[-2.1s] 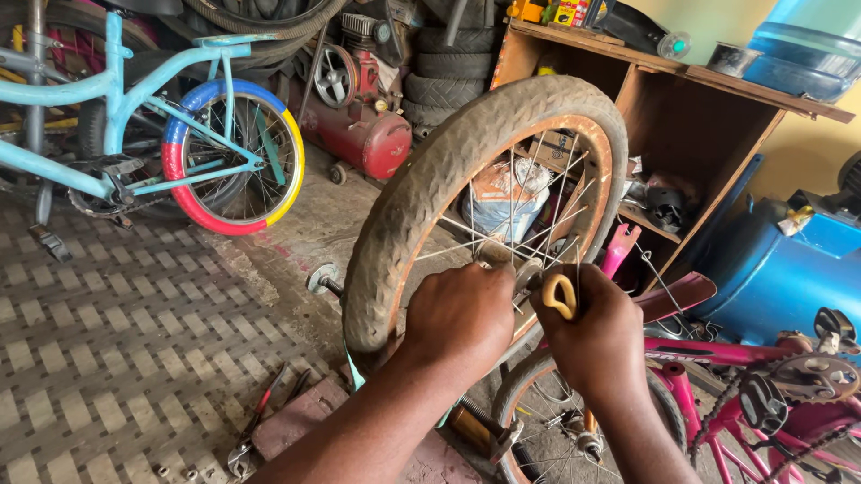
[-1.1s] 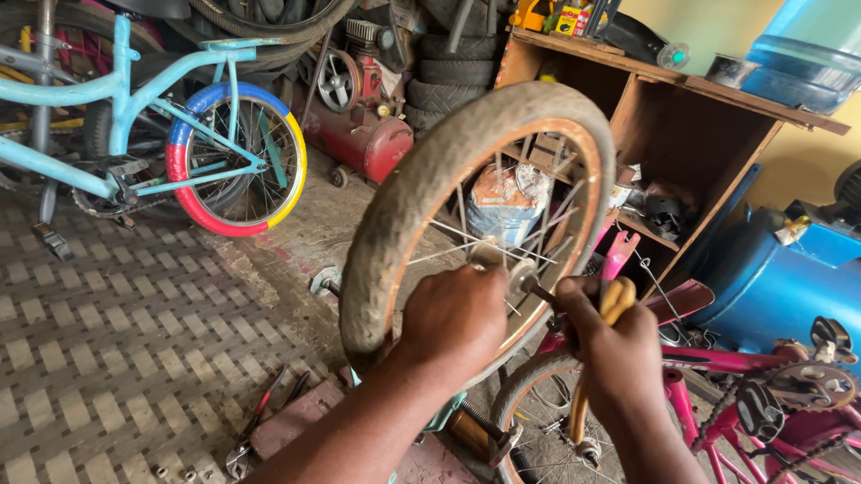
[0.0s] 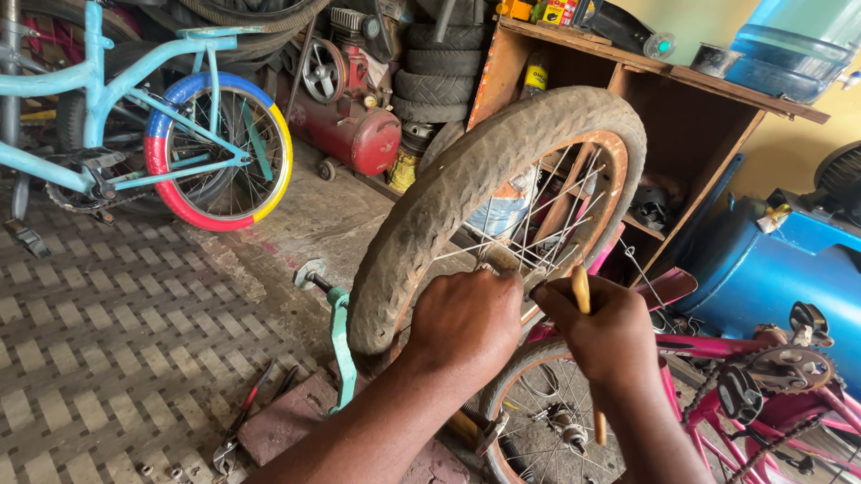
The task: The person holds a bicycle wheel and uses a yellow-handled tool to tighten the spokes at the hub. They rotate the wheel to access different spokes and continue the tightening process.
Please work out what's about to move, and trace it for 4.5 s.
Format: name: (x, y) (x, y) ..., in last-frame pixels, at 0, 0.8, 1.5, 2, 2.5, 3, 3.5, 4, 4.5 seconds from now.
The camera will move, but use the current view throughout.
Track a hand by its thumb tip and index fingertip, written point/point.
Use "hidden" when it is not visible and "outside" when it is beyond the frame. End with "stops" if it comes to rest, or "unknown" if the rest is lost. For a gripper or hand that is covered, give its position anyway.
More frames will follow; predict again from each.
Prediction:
rusty-rimmed bicycle wheel: (498, 239) (496, 238) (484, 236) (480, 233) (489, 234) (478, 235) (487, 236) (479, 232) (472, 231)
yellow-handled scissors: (587, 329) (582, 359) (547, 313) (581, 325) (553, 291) (604, 329) (584, 301) (551, 296) (591, 303)
left hand: (505, 300)/(501, 307) (500, 297)/(497, 307) (494, 298)/(490, 301) (488, 295)/(488, 292) (499, 297)/(496, 305) (486, 293)/(485, 297) (492, 295)/(491, 298) (487, 293)/(487, 296) (481, 280)/(482, 291)
right hand: (543, 297)/(546, 295) (562, 301)/(549, 313) (517, 298)/(542, 286) (547, 275)/(539, 289) (543, 279)/(553, 277) (573, 275)/(560, 289) (548, 284)/(548, 290) (520, 285)/(537, 274) (573, 263)/(575, 274)

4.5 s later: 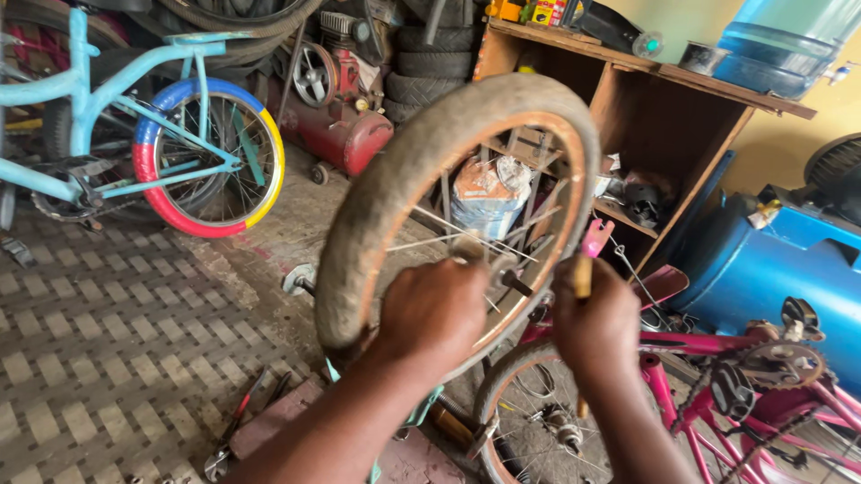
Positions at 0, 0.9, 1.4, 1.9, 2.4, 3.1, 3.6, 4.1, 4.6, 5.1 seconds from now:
rusty-rimmed bicycle wheel: (461, 233) (440, 226) (443, 227) (450, 230) (457, 232) (440, 230) (410, 233) (445, 230) (488, 237) (489, 236)
yellow-handled scissors: (583, 302) (738, 458) (711, 418) (640, 405) (614, 386) (491, 324) (630, 331) (620, 344) (638, 321) (582, 313)
left hand: (472, 282)/(473, 293) (508, 303)/(444, 280) (502, 306)/(451, 275) (505, 311)/(453, 274) (508, 294)/(465, 269) (489, 331)/(485, 306) (459, 309)/(445, 297) (481, 313)/(473, 255) (525, 332)/(506, 262) (509, 343)/(500, 261)
right hand: (564, 263)/(566, 274) (707, 430)/(708, 447) (737, 370)/(680, 393) (676, 351)/(634, 367) (683, 312)/(601, 326) (551, 242)/(493, 268) (587, 291)/(585, 285) (599, 351)/(597, 331) (582, 309)/(582, 304) (522, 310)/(528, 300)

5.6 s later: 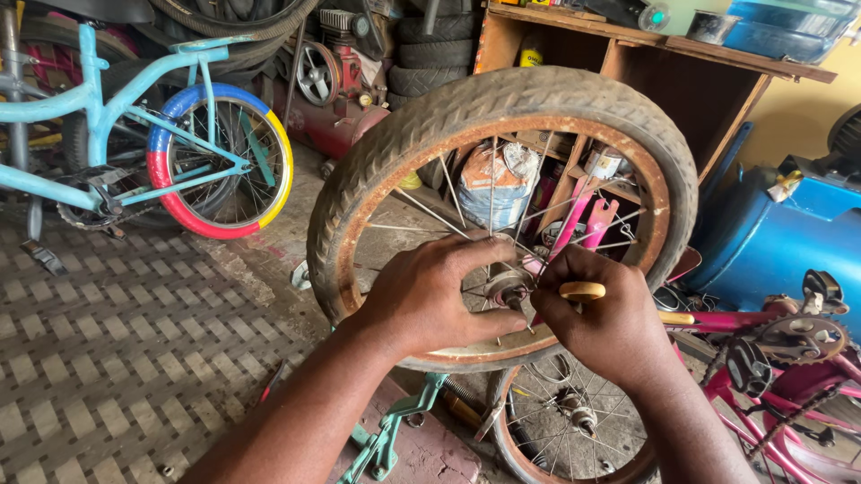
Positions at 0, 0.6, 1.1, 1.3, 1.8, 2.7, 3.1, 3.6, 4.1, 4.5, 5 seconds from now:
rusty-rimmed bicycle wheel: (500, 223) (503, 224) (502, 224) (502, 223) (503, 224) (492, 221) (489, 220) (493, 222) (493, 221) (496, 222) (482, 221)
yellow-handled scissors: (592, 294) (595, 295) (593, 292) (588, 292) (589, 291) (597, 283) (590, 290) (583, 291) (585, 290) (584, 290) (627, 271)
left hand: (519, 333)/(511, 251) (519, 338)/(509, 246) (517, 338)/(507, 247) (520, 337)/(511, 248) (520, 339)/(511, 251) (516, 337)/(500, 247) (514, 337)/(493, 238) (516, 339)/(497, 244) stops
right hand: (540, 299)/(548, 293) (540, 301)/(549, 296) (543, 305)/(544, 298) (537, 303)/(541, 299) (536, 304)/(538, 299) (537, 294)/(539, 290) (534, 295)/(538, 286) (531, 296)/(534, 288) (536, 297)/(534, 281) (535, 295)/(531, 283) (557, 263)/(559, 250)

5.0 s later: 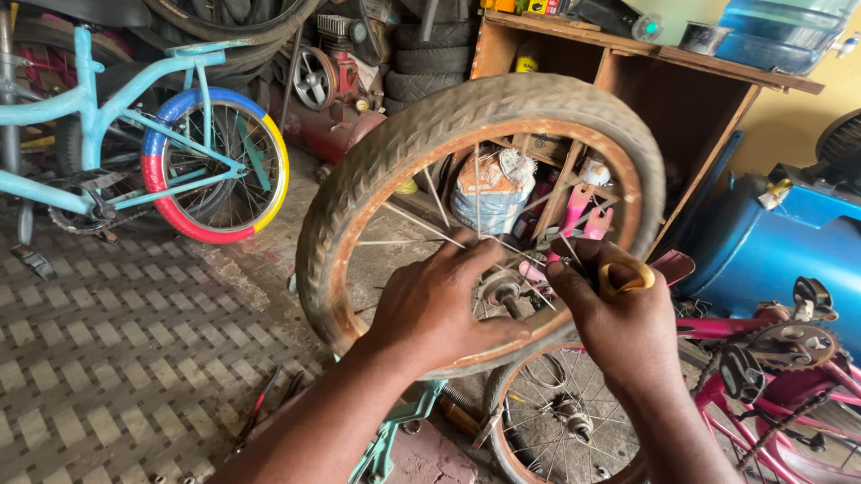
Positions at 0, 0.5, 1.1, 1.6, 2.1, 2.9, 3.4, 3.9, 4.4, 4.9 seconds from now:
rusty-rimmed bicycle wheel: (480, 229) (441, 226) (435, 228) (423, 229) (425, 229) (437, 229) (427, 230) (429, 229) (412, 230) (425, 227)
yellow-handled scissors: (623, 280) (522, 306) (517, 305) (567, 299) (546, 293) (559, 270) (648, 306) (611, 307) (585, 306) (555, 283)
left hand: (527, 339)/(498, 249) (443, 275)/(471, 235) (449, 277)/(467, 232) (458, 273)/(457, 221) (440, 273)/(454, 222) (454, 275)/(476, 236) (464, 289)/(461, 242) (494, 312)/(459, 243) (497, 306)/(445, 240) (492, 305)/(451, 237)
right hand: (554, 271)/(556, 258) (485, 288)/(515, 245) (498, 272)/(515, 244) (512, 268)/(525, 260) (495, 281)/(516, 262) (494, 272)/(517, 254) (619, 300)/(615, 304) (575, 295)/(578, 288) (530, 281)/(532, 280) (509, 288)/(512, 280)

